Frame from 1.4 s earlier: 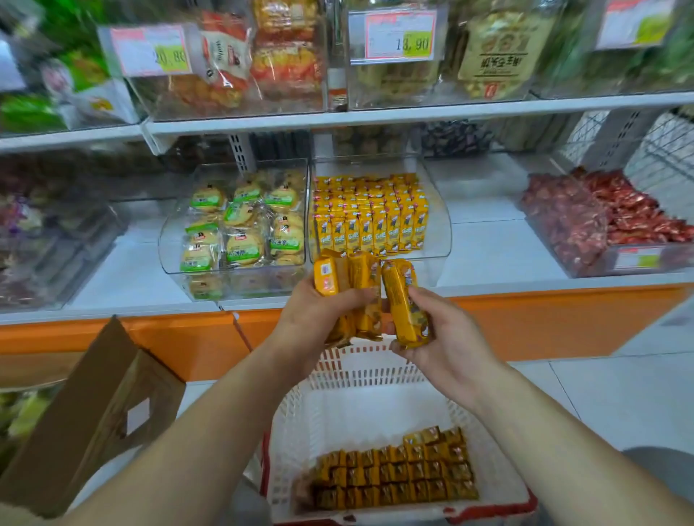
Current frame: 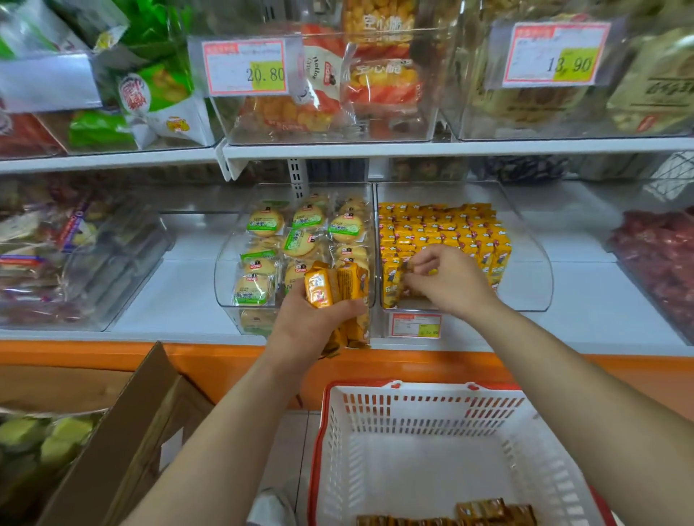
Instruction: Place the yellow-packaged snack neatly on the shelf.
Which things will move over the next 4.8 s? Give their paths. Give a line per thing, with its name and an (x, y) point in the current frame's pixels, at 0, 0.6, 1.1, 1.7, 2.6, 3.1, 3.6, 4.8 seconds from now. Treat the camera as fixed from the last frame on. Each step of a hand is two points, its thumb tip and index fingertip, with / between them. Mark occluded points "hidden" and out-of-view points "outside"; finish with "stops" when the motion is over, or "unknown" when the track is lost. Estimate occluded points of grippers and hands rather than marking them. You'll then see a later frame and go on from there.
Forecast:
yellow snack packet: (356, 304) (438, 319) (426, 273) (407, 281) stops
yellow snack packet: (337, 304) (408, 329) (364, 311) (363, 311) (459, 328) (447, 318) (453, 301) (425, 277)
yellow snack packet: (321, 304) (383, 321) (339, 302) (341, 304) (396, 345) (380, 325) (365, 325) (430, 332)
left hand: (364, 301)/(347, 284) (436, 326)/(431, 313) (371, 304)/(370, 304) (375, 305)/(371, 305) (442, 340)/(434, 319) (421, 324)/(414, 312) (390, 322)/(383, 311) (462, 347)/(450, 320)
right hand: (404, 276)/(409, 266) (440, 307)/(440, 295) (426, 266)/(439, 236) (414, 273)/(423, 255) (481, 305)/(469, 282) (452, 309)/(449, 300) (446, 288)/(451, 259) (437, 308)/(434, 293)

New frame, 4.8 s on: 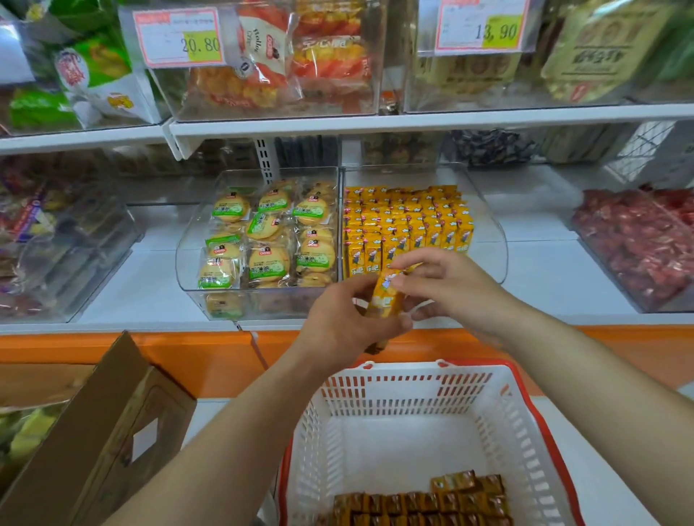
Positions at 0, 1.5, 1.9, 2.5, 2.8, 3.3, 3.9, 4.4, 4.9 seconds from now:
yellow snack packet: (384, 304) (407, 259) stops
yellow snack packet: hidden hidden hidden hidden hidden (446, 463) (447, 465) (449, 454) (458, 400)
yellow snack packet: hidden hidden hidden hidden hidden hidden hidden (439, 470) (433, 408)
left hand: (413, 315)/(401, 290) (399, 341)/(391, 322) (418, 473)/(407, 455) (443, 506)/(425, 493) (466, 510)/(442, 489) (452, 481)/(441, 479) (444, 474)/(440, 476) (449, 477)/(438, 466) (436, 392)/(426, 399)
right hand: (389, 279)/(387, 265) (441, 307)/(442, 294) (455, 442)/(458, 432) (443, 484)/(465, 491) (446, 477)/(465, 485) (445, 461)/(463, 471) (444, 460)/(456, 469) (447, 448)/(457, 456) (463, 387)/(449, 391)

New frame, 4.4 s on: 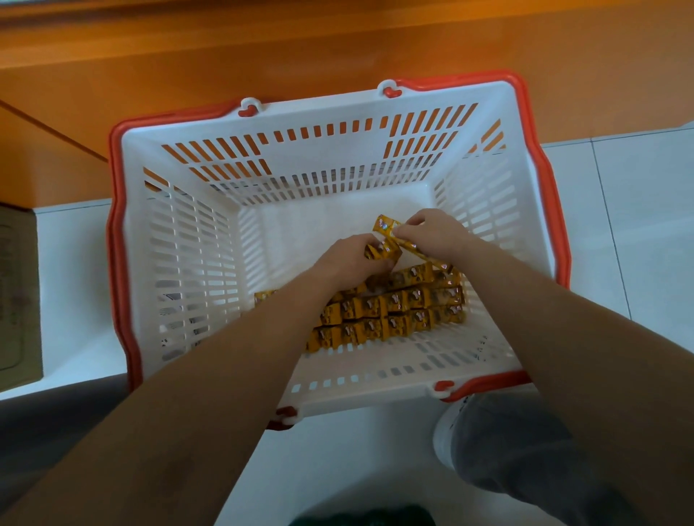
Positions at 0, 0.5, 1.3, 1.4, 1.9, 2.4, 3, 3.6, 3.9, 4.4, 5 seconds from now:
yellow snack packet: (395, 232) (413, 152) hidden hidden hidden outside hidden hidden hidden hidden hidden
yellow snack packet: (382, 251) (366, 171) hidden hidden hidden hidden hidden hidden outside outside hidden
left hand: (394, 257)/(381, 247) (373, 140)/(357, 159) unknown
right hand: (393, 226)/(406, 233) (425, 123)/(398, 138) unknown

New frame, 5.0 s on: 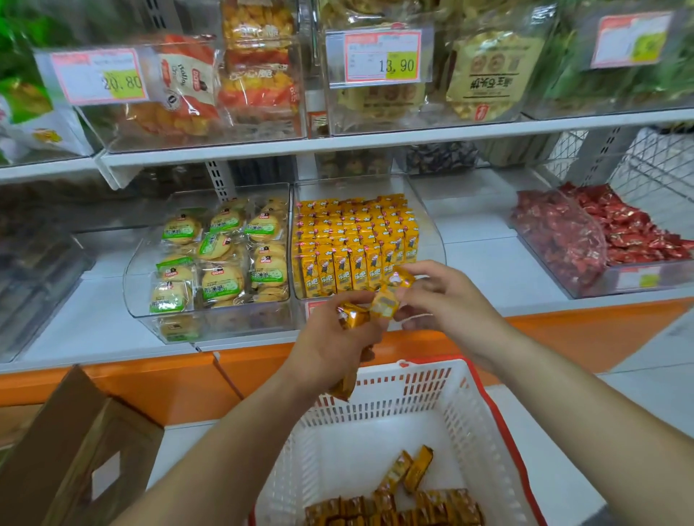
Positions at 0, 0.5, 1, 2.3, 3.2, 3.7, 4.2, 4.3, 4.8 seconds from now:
yellow snack packet: (390, 295) (376, 324) (402, 286) (402, 262) stops
yellow snack packet: (348, 349) (326, 334) (332, 338) (353, 321) (389, 289) (422, 231) (415, 247) (414, 248) (414, 254)
left hand: (387, 317)/(378, 297) (354, 287)/(346, 288) (355, 315)/(347, 296) (364, 302)/(350, 287) (384, 288)/(379, 270) (358, 297)/(351, 269) (358, 300)/(359, 292) (358, 300)/(359, 293) (357, 299)/(357, 275)
right hand: (394, 290)/(392, 267) (373, 322)/(383, 319) (399, 293)/(406, 256) (378, 282)/(370, 268) (395, 266)/(393, 236) (426, 231)/(422, 215) (419, 240)/(415, 229) (420, 237)/(414, 231) (409, 255)/(403, 232)

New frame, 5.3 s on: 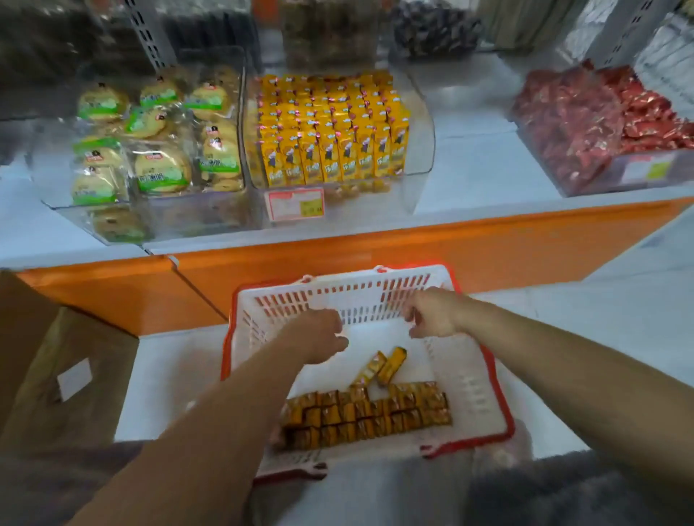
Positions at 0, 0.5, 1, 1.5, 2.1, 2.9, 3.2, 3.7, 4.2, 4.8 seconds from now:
yellow snack packet: (370, 370) (374, 364) (359, 336) (332, 365) (339, 363) (332, 288) (327, 233) (306, 216) (296, 217) (286, 203)
yellow snack packet: (391, 365) (387, 369) (367, 349) (329, 388) (339, 381) (349, 306) (356, 260) (339, 240) (323, 243) hidden
yellow snack packet: hidden hidden (360, 397) (360, 397) (362, 375) (366, 321) (387, 268) (373, 244) (354, 219) (320, 216)
yellow snack packet: hidden hidden hidden hidden hidden (385, 323) (420, 274) (406, 254) (390, 226) (375, 227)
left hand: (347, 339)/(339, 327) (371, 371)/(359, 358) (370, 346)/(366, 343) (334, 388)/(326, 369) (342, 398)/(332, 371) (364, 305)/(355, 300) (344, 235)/(356, 245) (331, 222)/(338, 218) (321, 214)/(318, 200) (335, 214)/(320, 204)
right hand: (409, 333)/(408, 319) (390, 364)/(396, 346) (369, 344)/(375, 333) (360, 391)/(365, 382) (358, 368)/(366, 364) (359, 307)/(362, 301) (380, 252)/(378, 242) (371, 227)/(364, 217) (361, 197)/(353, 194) (373, 176)/(359, 184)

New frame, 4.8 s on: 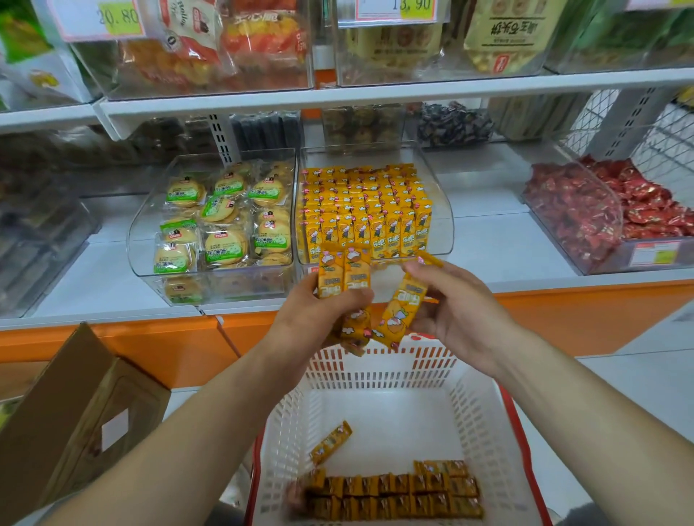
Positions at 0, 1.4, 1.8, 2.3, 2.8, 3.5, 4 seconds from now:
yellow snack packet: (331, 282) (319, 248) (333, 245) (344, 259) (354, 270) (329, 264) (313, 251)
yellow snack packet: hidden hidden hidden hidden (380, 303) (357, 290) (343, 278)
yellow snack packet: (357, 293) (350, 260) (363, 260) (373, 270) (415, 278) (396, 271) (403, 225)
yellow snack packet: (404, 305) (425, 218) (419, 247) (406, 241) stops
left hand: (371, 293)/(357, 282) (361, 250)/(349, 242) (374, 254)/(361, 246) (392, 269)/(376, 260) (405, 279)/(388, 274) (364, 267)/(359, 265) (350, 250)/(343, 247)
right hand: (404, 266)/(390, 268) (422, 216)/(425, 191) (424, 232)/(423, 217) (407, 258)/(390, 241) (414, 253)/(417, 242) (383, 290)/(393, 219) (401, 227)/(403, 201)

